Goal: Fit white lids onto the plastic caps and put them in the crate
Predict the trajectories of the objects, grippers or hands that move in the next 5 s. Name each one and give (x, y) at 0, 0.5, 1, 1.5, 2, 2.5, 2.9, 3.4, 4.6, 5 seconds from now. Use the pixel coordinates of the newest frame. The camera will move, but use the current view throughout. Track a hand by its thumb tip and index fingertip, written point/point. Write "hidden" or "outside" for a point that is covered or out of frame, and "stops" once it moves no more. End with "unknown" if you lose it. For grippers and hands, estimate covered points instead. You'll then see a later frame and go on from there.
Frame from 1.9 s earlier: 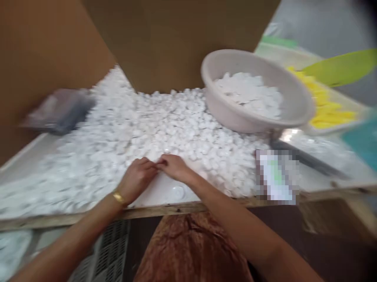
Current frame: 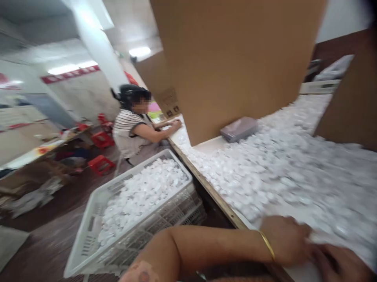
white plastic cap with lid: hidden hidden hidden (362, 273) (371, 277) outside outside outside hidden hidden
left hand: (311, 248)/(305, 245) (309, 237)/(297, 234) (311, 241)/(298, 237) (319, 237)/(297, 236) unknown
right hand: (306, 242)/(303, 242) (318, 243)/(314, 245) (320, 246)/(320, 251) outside unknown

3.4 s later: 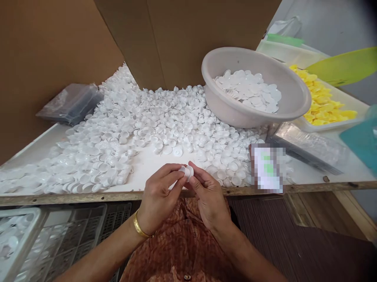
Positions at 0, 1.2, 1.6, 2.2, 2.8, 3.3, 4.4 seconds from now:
right hand: (192, 177)/(190, 164) (222, 182)/(223, 167) (222, 193)/(216, 183) (207, 189)/(200, 179) (192, 177)/(184, 169) (175, 165)/(169, 163) (183, 157)/(178, 156)

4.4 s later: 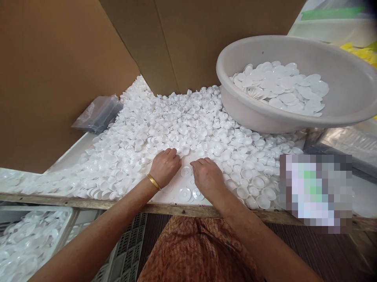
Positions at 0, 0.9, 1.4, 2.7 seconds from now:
white plastic cap: hidden (161, 159) (183, 167) (173, 173)
left hand: (179, 160)/(176, 164) (164, 158)/(160, 162) (180, 166)/(179, 169) (171, 176)/(169, 179)
right hand: (195, 168)/(191, 166) (187, 173)/(184, 170) (180, 173)/(182, 157) (194, 167)/(194, 163)

